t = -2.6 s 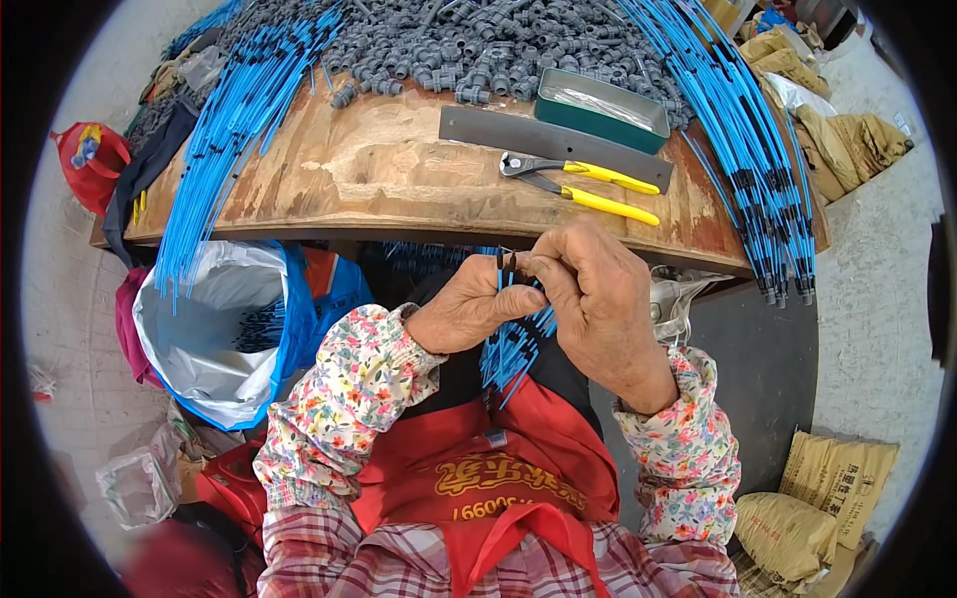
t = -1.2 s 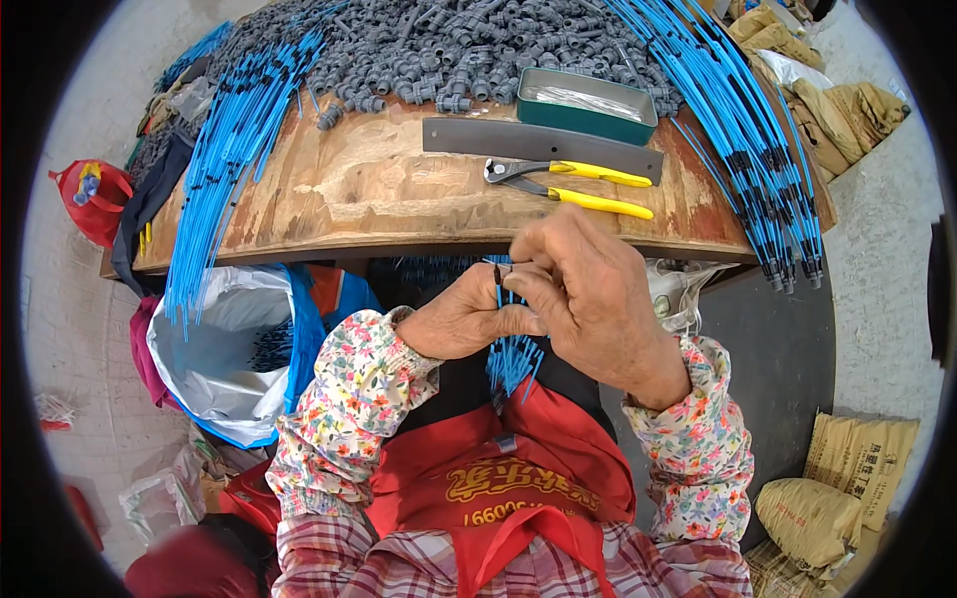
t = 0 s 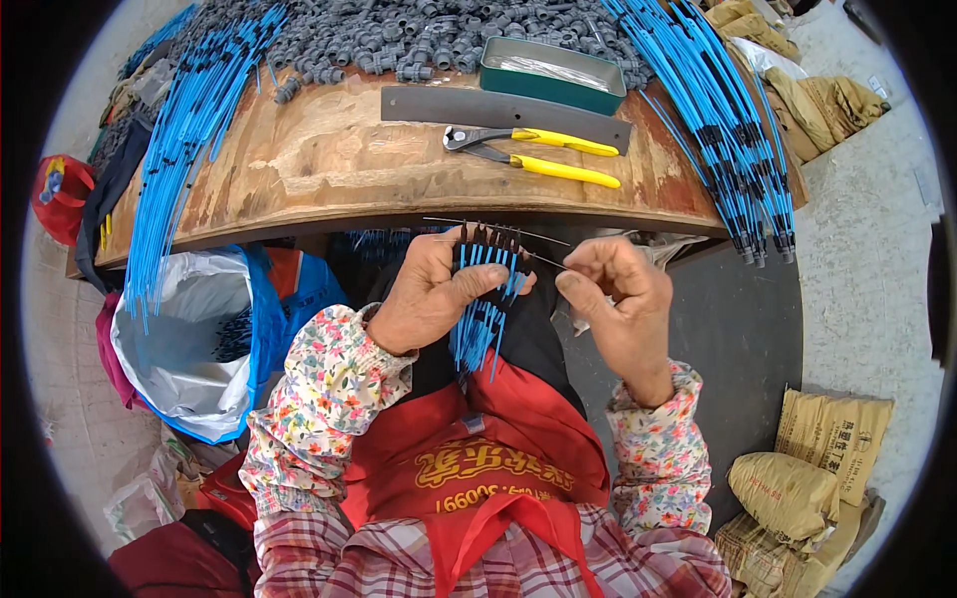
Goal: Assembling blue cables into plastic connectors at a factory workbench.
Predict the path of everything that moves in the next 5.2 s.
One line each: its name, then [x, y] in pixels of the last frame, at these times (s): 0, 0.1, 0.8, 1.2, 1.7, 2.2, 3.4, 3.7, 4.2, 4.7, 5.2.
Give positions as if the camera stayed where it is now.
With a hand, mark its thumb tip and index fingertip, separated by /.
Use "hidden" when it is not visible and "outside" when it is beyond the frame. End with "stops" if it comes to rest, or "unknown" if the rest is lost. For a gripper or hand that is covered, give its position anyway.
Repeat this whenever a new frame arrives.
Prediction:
bundle of blue cables with black tips: [483, 303] [486, 303] [478, 303] [475, 296] [476, 297] [472, 297] [464, 293] [467, 297] stops
thin metal wire: [541, 259] [540, 254] [514, 243] [522, 240] [510, 244] [518, 252] [508, 239] [508, 243] [503, 247] stops
gray plastic connector: hidden hidden hidden hidden hidden hidden [545, 212] [533, 223] [513, 228] [517, 234] [514, 241]
left hand: [509, 271]/[522, 255] [511, 270]/[524, 253] [511, 268]/[510, 253] [511, 259]/[517, 247] [503, 264]/[509, 253] [498, 270]/[504, 260] [487, 260]/[494, 248] [488, 260]/[495, 248] [490, 264]/[495, 253] [495, 264]/[498, 238] [498, 272]/[502, 225]
right hand: [568, 277]/[569, 263] [560, 267]/[565, 260] [544, 240]/[539, 240] [555, 224]/[555, 221] [535, 220]/[533, 227] [488, 90]/[485, 89] [557, 198]/[540, 190] [542, 202]/[530, 199] [515, 205]/[509, 206] [520, 214]/[513, 212] [514, 216]/[511, 216]

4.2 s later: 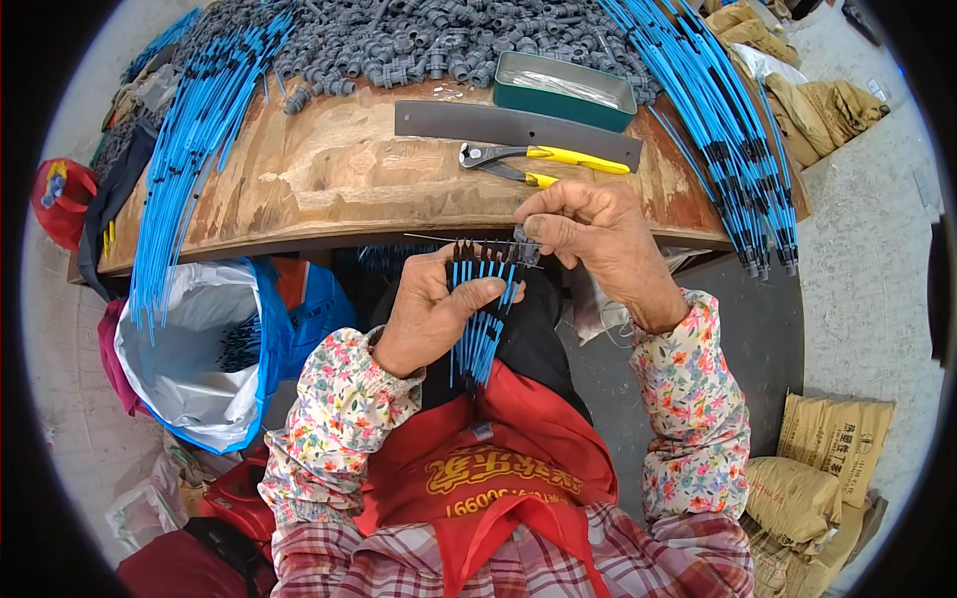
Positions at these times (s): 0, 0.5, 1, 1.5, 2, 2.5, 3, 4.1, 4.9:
bundle of blue cables with black tips: [480, 314] [482, 315] [482, 318] [472, 310] [475, 312] [477, 312] [481, 314] [501, 309] [508, 307]
thin metal wire: [516, 263] [515, 269] [511, 266] [507, 262] [511, 259] [515, 259] hidden [470, 243] [480, 243]
gray plastic connector: [526, 245] [531, 252] [528, 259] [515, 236] [517, 234] [519, 232] [531, 244] [551, 242] [560, 243]
left hand: [503, 281]/[507, 269] [509, 280]/[510, 254] [512, 289]/[515, 242] [496, 277]/[501, 235] [495, 271]/[499, 232] [499, 274]/[500, 232] [513, 282]/[516, 243] [517, 282]/[517, 260] [521, 285]/[514, 263]
right hand: [529, 223]/[522, 224] [535, 233]/[527, 230] [528, 235]/[525, 234] [529, 284]/[536, 282] [498, 298]/[513, 301] [501, 301]/[515, 301] [531, 272]/[546, 233] [546, 266]/[551, 224] [546, 264]/[559, 222]

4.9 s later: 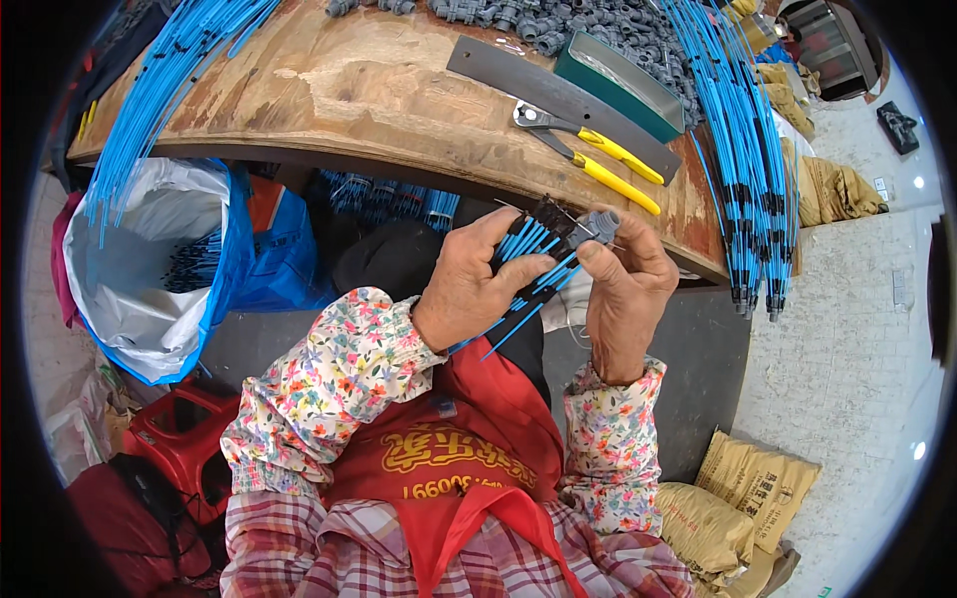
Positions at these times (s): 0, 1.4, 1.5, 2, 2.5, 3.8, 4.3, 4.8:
bundle of blue cables with black tips: [523, 281] [533, 297] [535, 304] [551, 315] [554, 307] [565, 293] [563, 288] [557, 309]
thin metal wire: [510, 206] [536, 205] [542, 209] [561, 225] [550, 221] hidden [523, 223] hidden
gray plastic connector: [595, 230] [605, 254] [608, 261] [628, 283] [629, 272] [622, 242] [618, 246] [615, 280]
left hand: [543, 262]/[539, 237] [564, 271]/[557, 264] [568, 278]/[561, 274] [582, 300]/[576, 293] [578, 289]/[590, 285] [589, 280]/[588, 250] [566, 272]/[563, 236] [566, 304]/[565, 281]
right hand: [577, 247]/[598, 209] [588, 282]/[599, 224] [592, 291]/[600, 233] [630, 330]/[609, 256] [635, 325]/[606, 250] [605, 261]/[625, 210] [603, 267]/[619, 221] [602, 311]/[606, 256]

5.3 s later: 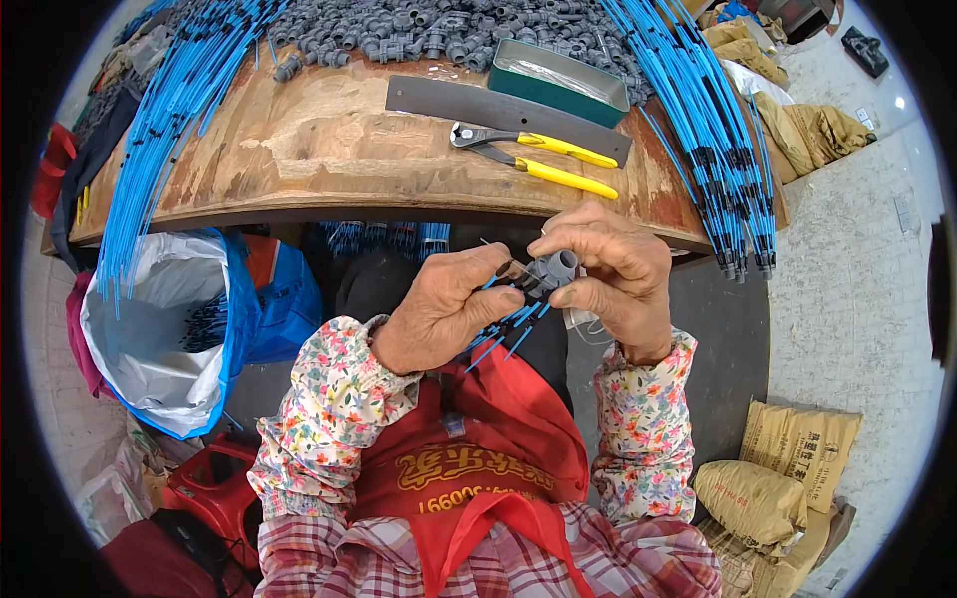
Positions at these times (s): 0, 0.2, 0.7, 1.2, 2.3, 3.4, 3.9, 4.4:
bundle of blue cables with black tips: [508, 317] [504, 306] [510, 309] [516, 310] [498, 355] [557, 324] [552, 320] [556, 330]
gray plastic connector: [553, 271] [547, 260] [555, 252] [554, 264] [556, 323] [631, 285] [628, 272] [623, 292]
left hand: [522, 301]/[515, 288] [522, 295]/[508, 289] [522, 286]/[514, 270] [517, 291]/[518, 274] [518, 351]/[520, 336] [551, 308]/[546, 303] [557, 306]/[548, 306] [550, 316]/[533, 317]
right hand: [546, 309]/[542, 251] [527, 304]/[536, 234] [542, 271]/[553, 223] [546, 280]/[552, 231] [540, 361]/[542, 296] [635, 328]/[621, 257] [642, 313]/[617, 244] [628, 332]/[610, 264]

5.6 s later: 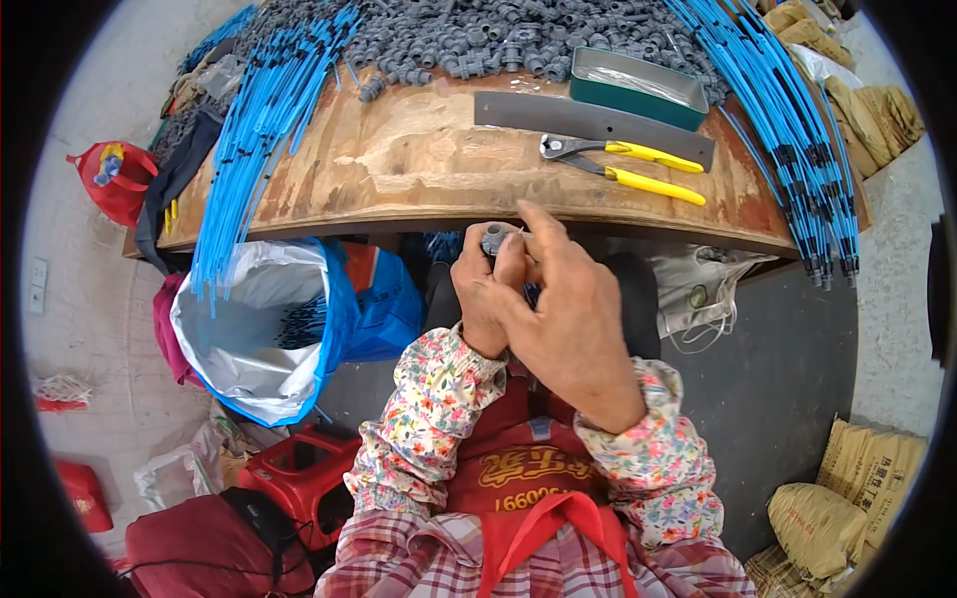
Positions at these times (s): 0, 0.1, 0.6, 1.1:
bundle of blue cables with black tips: [528, 292] [508, 321] [451, 313] [468, 335]
gray plastic connector: [495, 244] [464, 237] [413, 247] [436, 275]
left hand: [503, 233]/[501, 233] [482, 228]/[485, 229] [407, 244]/[440, 248] [450, 298]/[466, 276]
right hand: [486, 287]/[532, 210] [512, 280]/[549, 209] [478, 318]/[453, 277] [491, 345]/[472, 300]

